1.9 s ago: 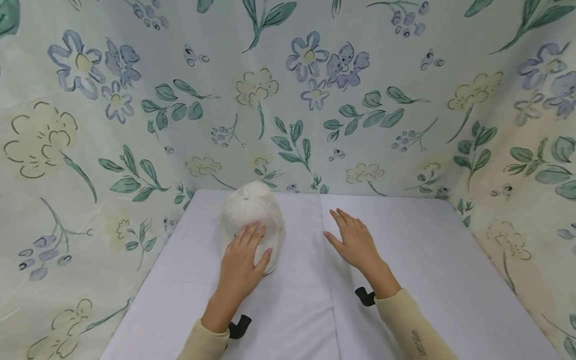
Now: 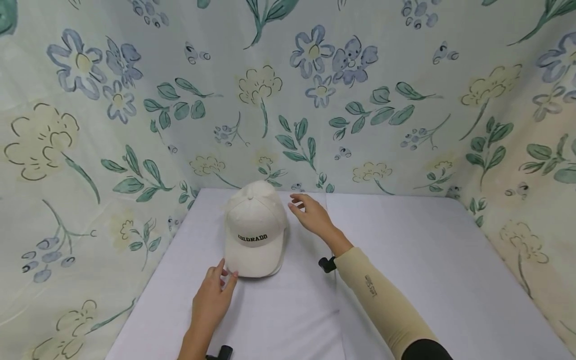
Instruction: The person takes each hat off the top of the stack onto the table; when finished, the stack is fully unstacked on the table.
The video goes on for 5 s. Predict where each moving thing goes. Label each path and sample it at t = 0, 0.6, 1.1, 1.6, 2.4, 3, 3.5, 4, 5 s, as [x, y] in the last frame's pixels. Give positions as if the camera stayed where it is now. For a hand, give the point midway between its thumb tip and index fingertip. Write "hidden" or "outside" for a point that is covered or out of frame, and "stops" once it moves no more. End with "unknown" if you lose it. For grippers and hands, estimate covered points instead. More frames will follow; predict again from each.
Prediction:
right hand: [294, 200] [286, 202] [283, 204] stops

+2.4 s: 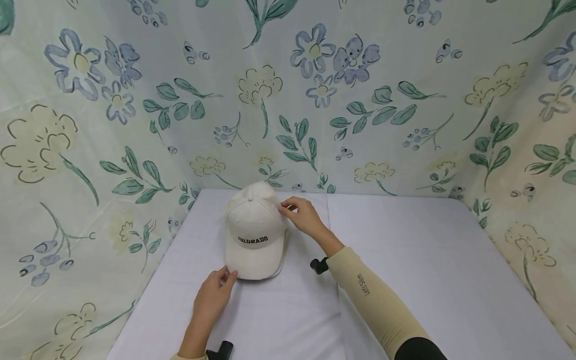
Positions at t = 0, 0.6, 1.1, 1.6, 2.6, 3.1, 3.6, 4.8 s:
cream COLORADO baseball cap: [254, 228] [254, 228] [254, 228] [253, 228] [253, 224] [253, 223] [255, 219] [274, 216]
left hand: [233, 271] [233, 272] [233, 270] [234, 271] [232, 268] [233, 265] [236, 262] [251, 259]
right hand: [283, 208] [283, 208] [282, 207] [282, 208] [281, 206] [282, 203] [286, 199] [307, 194]

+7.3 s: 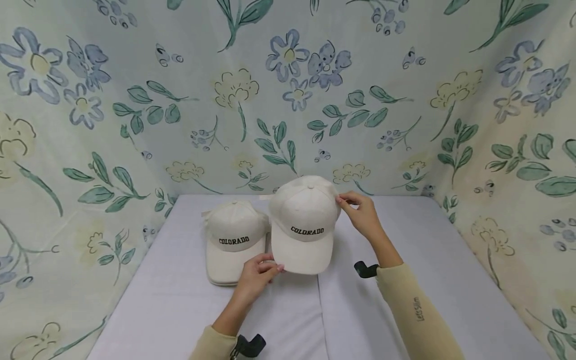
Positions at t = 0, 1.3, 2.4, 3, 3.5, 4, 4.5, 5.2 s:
cream COLORADO baseball cap: [306, 220] [333, 224] [355, 225] [366, 229] [374, 228] [383, 233] [387, 233] [392, 234]
left hand: [283, 264] [313, 266] [335, 267] [347, 269] [356, 268] [363, 271] [369, 272] [375, 271]
right hand: [341, 199] [370, 203] [394, 207] [406, 211] [416, 212] [424, 218] [427, 216] [430, 219]

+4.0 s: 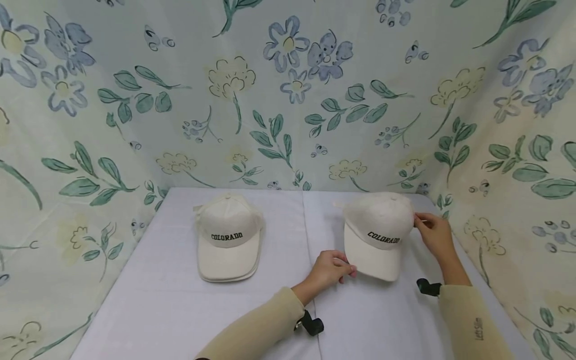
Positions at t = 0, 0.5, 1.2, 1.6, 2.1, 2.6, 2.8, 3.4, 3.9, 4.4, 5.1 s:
cream COLORADO baseball cap: [379, 231] [383, 231] [387, 232] [390, 234] [391, 234] [394, 234] [396, 233] [401, 234] stops
left hand: [359, 269] [365, 270] [370, 270] [373, 271] [375, 272] [380, 272] [383, 273] [390, 274] stops
right hand: [420, 216] [423, 215] [425, 218] [426, 220] [427, 220] [431, 219] [433, 218] [439, 217] stops

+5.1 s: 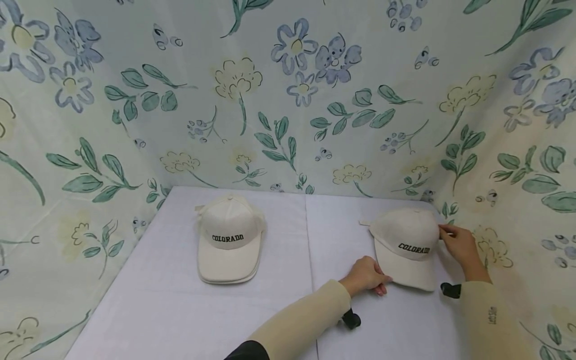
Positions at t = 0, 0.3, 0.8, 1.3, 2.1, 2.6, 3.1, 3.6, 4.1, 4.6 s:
left hand: [393, 282] [393, 282] [392, 283] [387, 277] [377, 265] [373, 264] [364, 264] [358, 262] [350, 264] [337, 264]
right hand: [445, 228] [446, 228] [446, 228] [447, 226] [451, 218] [441, 209] [423, 203] [398, 202] [381, 201] [367, 201]

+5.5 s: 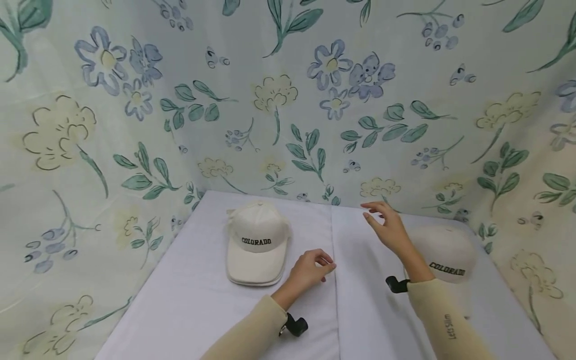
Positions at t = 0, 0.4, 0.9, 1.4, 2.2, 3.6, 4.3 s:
left hand: [339, 266] [327, 260] [312, 255] [289, 250] [251, 250] [234, 267] [234, 268]
right hand: [368, 209] [358, 210] [345, 210] [334, 211] [310, 209] [288, 218] [290, 225]

